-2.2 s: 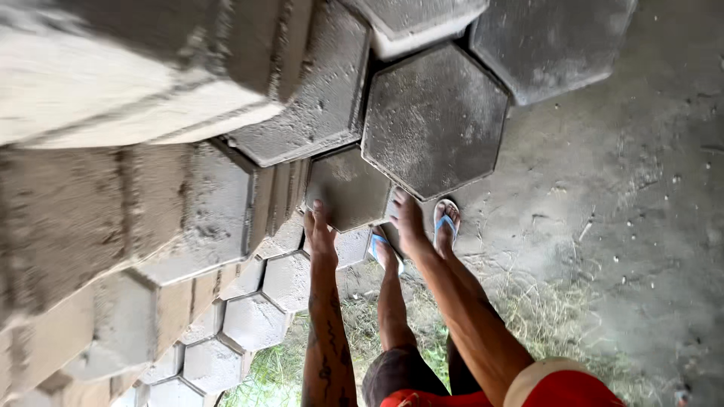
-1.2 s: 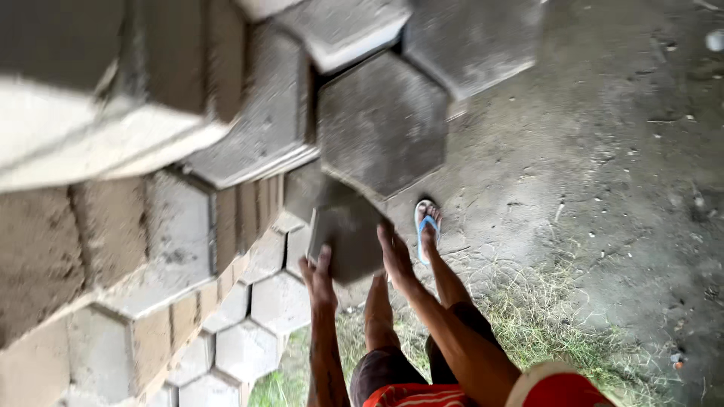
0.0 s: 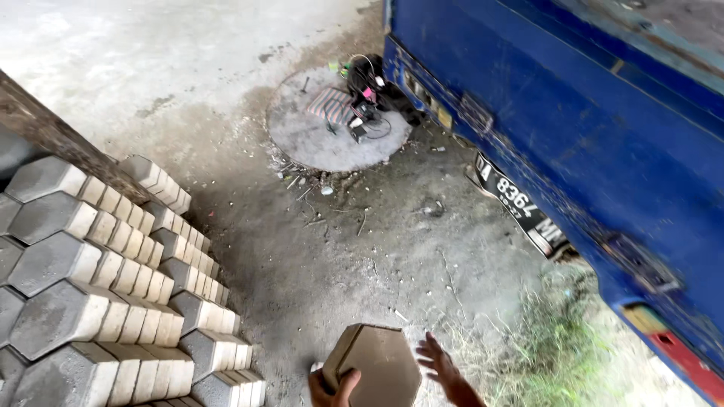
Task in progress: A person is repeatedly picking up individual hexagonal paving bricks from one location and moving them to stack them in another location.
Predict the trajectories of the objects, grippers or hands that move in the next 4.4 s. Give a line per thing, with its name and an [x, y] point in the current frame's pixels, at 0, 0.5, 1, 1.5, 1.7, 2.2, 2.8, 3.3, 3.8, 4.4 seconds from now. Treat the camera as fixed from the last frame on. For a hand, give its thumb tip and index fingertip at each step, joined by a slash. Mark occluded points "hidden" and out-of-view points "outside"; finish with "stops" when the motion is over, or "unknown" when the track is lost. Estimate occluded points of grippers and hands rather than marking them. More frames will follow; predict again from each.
dark gray hexagonal paving brick: [373, 366] [247, 259] [200, 124] [173, 56] [162, 30] outside outside outside outside outside
left hand: [354, 371]/[331, 365] [222, 260]/[229, 263] [193, 124]/[178, 115] [140, 65]/[170, 75] [137, 29]/[162, 36] outside outside outside outside outside
right hand: [427, 330]/[413, 345] [261, 237]/[269, 240] [199, 129]/[222, 130] [168, 27]/[184, 38] [167, 14]/[180, 27] outside outside outside outside outside

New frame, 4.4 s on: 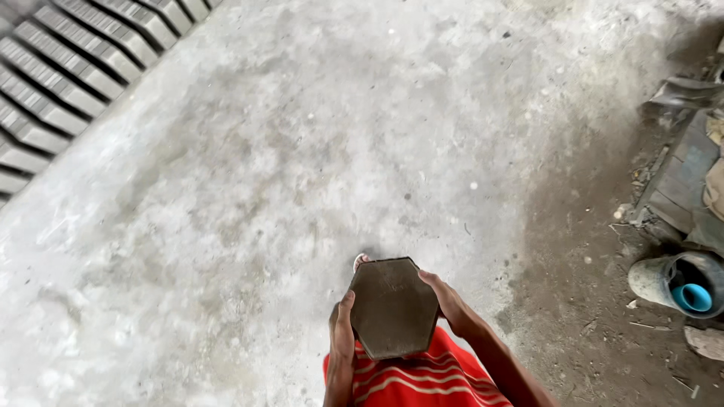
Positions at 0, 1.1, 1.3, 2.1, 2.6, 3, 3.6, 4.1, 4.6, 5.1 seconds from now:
dark gray hexagonal paving brick: [393, 308] outside outside outside outside outside outside outside outside outside
left hand: [349, 288]/[352, 286] outside outside outside outside outside outside outside outside outside
right hand: [423, 264]/[399, 280] outside outside outside outside outside outside outside outside outside

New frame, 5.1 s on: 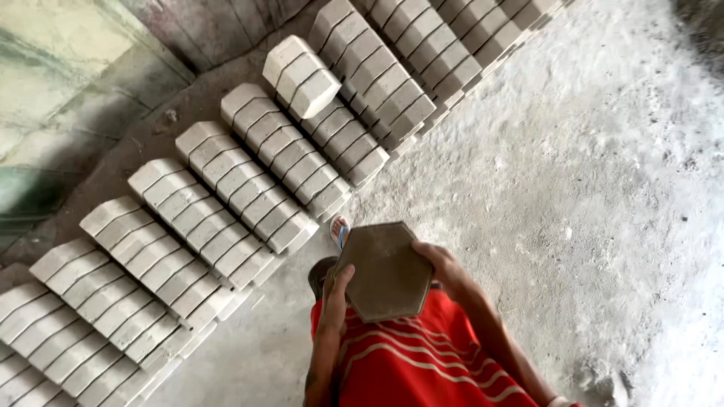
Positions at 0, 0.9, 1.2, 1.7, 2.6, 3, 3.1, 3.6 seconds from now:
dark gray hexagonal paving brick: [385, 271] [363, 139] [358, 137] [351, 121] [328, 97] stops
left hand: [357, 256]/[345, 251] [341, 135]/[350, 159] [336, 134]/[347, 156] [333, 116]/[324, 137] [323, 89]/[293, 105] [320, 86]/[296, 103] [321, 85]/[296, 103] [326, 90]/[311, 111]
right hand: [405, 235]/[407, 257] [362, 115]/[374, 126] [356, 110]/[375, 123] [356, 109]/[361, 105] [330, 82]/[346, 78] [327, 80]/[343, 77] [327, 80]/[343, 77] [333, 83]/[345, 82]

